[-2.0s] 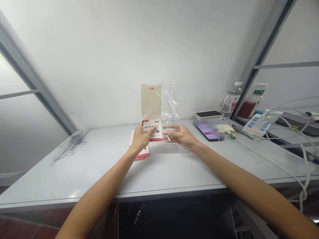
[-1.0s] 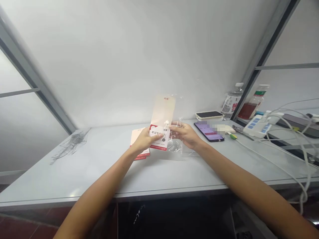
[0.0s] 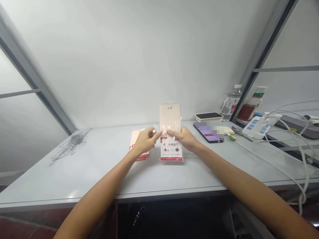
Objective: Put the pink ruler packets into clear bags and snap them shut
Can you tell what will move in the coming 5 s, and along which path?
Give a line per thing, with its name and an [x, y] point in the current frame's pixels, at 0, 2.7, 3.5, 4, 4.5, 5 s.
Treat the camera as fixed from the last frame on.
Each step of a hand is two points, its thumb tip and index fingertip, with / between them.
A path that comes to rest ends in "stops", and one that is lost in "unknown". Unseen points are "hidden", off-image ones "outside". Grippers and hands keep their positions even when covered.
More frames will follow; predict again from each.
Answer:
pink ruler packet: [171, 132] [165, 149] stops
pink ruler packet: [136, 138] hidden [154, 129] [156, 127] [152, 122] [163, 124]
clear plastic snap bag: [171, 131] [162, 145] [162, 145] [162, 145] [162, 145] hidden
clear plastic snap bag: hidden hidden [178, 126] [173, 127] [172, 124] [176, 128]

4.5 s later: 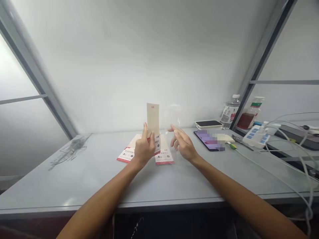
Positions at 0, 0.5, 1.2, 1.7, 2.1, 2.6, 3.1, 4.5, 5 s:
pink ruler packet: [154, 129] [165, 132] [156, 132] [159, 138] [156, 135] [156, 134] [156, 134] [168, 146] [168, 146]
clear plastic snap bag: [173, 131] [178, 136] [177, 132] [182, 132] [175, 137] [175, 137] [172, 138] [170, 146] [168, 146]
left hand: [153, 135]/[146, 124] [159, 139]/[154, 128] [155, 133]/[154, 128] [158, 136]/[159, 133] [156, 134]/[154, 128] [156, 133]/[154, 127] [156, 133]/[154, 127] [164, 144]/[157, 147] [164, 144]/[156, 151]
right hand: [176, 132]/[169, 126] [176, 130]/[171, 125] [186, 124]/[175, 119] [188, 125]/[180, 117] [179, 130]/[170, 127] [176, 132]/[169, 129] [171, 139]/[167, 132] [169, 138]/[165, 144] [167, 141]/[165, 145]

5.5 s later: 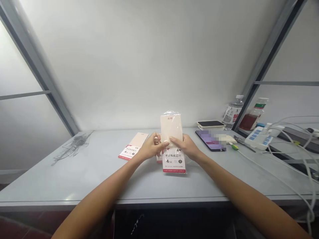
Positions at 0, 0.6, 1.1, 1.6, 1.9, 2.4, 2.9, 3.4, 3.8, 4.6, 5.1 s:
pink ruler packet: [172, 143] [170, 146] [160, 158] stops
pink ruler packet: [133, 146] [133, 146] [133, 146] [135, 147] [136, 140] [163, 128] [154, 119] [160, 125] [154, 130] [160, 125] [166, 133]
clear plastic snap bag: [172, 142] [170, 145] [160, 158] stops
clear plastic snap bag: hidden hidden hidden [188, 151] [188, 148] [176, 133] [175, 137] [179, 132] [174, 131] [178, 134] [181, 133]
left hand: [168, 142]/[164, 142] [169, 145]/[167, 150] [157, 141]/[148, 146] [141, 149]/[131, 144] [137, 137]/[131, 128] [163, 138]/[163, 127] [159, 138]/[157, 121] [163, 139]/[165, 132] [156, 135]/[156, 131] [158, 133]/[157, 125] [165, 140]/[167, 136]
right hand: [171, 138]/[167, 141] [169, 140]/[165, 145] [169, 143]/[170, 140] [180, 152]/[190, 150] [183, 149]/[191, 147] [175, 133]/[181, 136] [174, 135]/[176, 139] [177, 134]/[170, 137] [179, 134]/[171, 125] [181, 131]/[173, 121] [184, 130]/[177, 120]

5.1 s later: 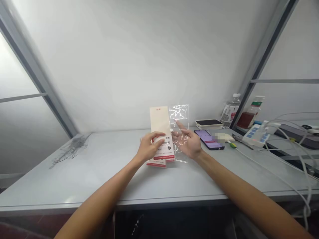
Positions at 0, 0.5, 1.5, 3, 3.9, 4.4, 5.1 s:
pink ruler packet: [162, 133] [162, 135] [161, 139] [169, 142] [169, 142] [163, 144] [161, 149]
clear plastic snap bag: [179, 133] [178, 133] [170, 139] [169, 141] [168, 142] [163, 144] [161, 149]
left hand: [163, 140]/[166, 136] [163, 140]/[165, 139] [156, 133]/[160, 134] [166, 140]/[166, 144] [165, 144]/[168, 146] [162, 140]/[161, 145] [158, 146]/[151, 155]
right hand: [182, 130]/[174, 119] [181, 132]/[174, 119] [167, 139]/[165, 145] [169, 139]/[167, 144] [169, 139]/[168, 146] [166, 140]/[165, 143] [167, 146]/[172, 153]

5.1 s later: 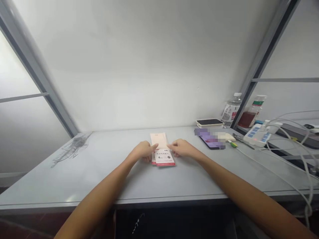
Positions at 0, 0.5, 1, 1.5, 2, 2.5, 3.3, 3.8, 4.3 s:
pink ruler packet: [162, 149] [161, 148] [161, 146] [169, 148] [170, 149] [167, 152] [169, 143] [170, 139] [167, 138]
clear plastic snap bag: [162, 149] [161, 148] [161, 146] [169, 148] [170, 149] [167, 152] [169, 142] [169, 138] [168, 137]
left hand: [158, 145]/[152, 154] [158, 142]/[150, 149] [156, 145]/[154, 149] [162, 146]/[161, 150] [162, 150]/[161, 153] [161, 153]/[158, 158] [158, 138]/[157, 145] [158, 136]/[155, 132] [160, 134]/[161, 140]
right hand: [167, 146]/[172, 153] [167, 145]/[174, 151] [166, 142]/[170, 146] [166, 146]/[165, 150] [168, 149]/[166, 153] [166, 154]/[167, 158] [167, 143]/[164, 145] [169, 140]/[164, 136] [170, 138]/[166, 135]

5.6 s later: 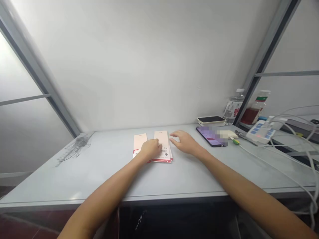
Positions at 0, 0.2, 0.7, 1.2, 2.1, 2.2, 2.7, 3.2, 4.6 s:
pink ruler packet: [161, 146] [162, 146] [165, 139] [170, 141] [169, 148] [170, 148] [169, 148] [171, 139] [170, 138]
clear plastic snap bag: [161, 146] [162, 146] [165, 139] [170, 141] [169, 148] [170, 148] [169, 148] [170, 139] [170, 137]
left hand: [162, 145]/[158, 147] [160, 144]/[154, 143] [158, 139]/[157, 142] [164, 140]/[163, 144] [164, 147]/[161, 151] [164, 148]/[161, 151] [164, 145]/[161, 149] [159, 134]/[157, 142] [162, 137]/[162, 128]
right hand: [171, 138]/[170, 136] [169, 141]/[167, 142] [168, 137]/[167, 134] [168, 142]/[167, 147] [167, 147]/[170, 152] [167, 147]/[171, 152] [167, 147]/[168, 151] [168, 139]/[166, 141] [169, 137]/[166, 142]

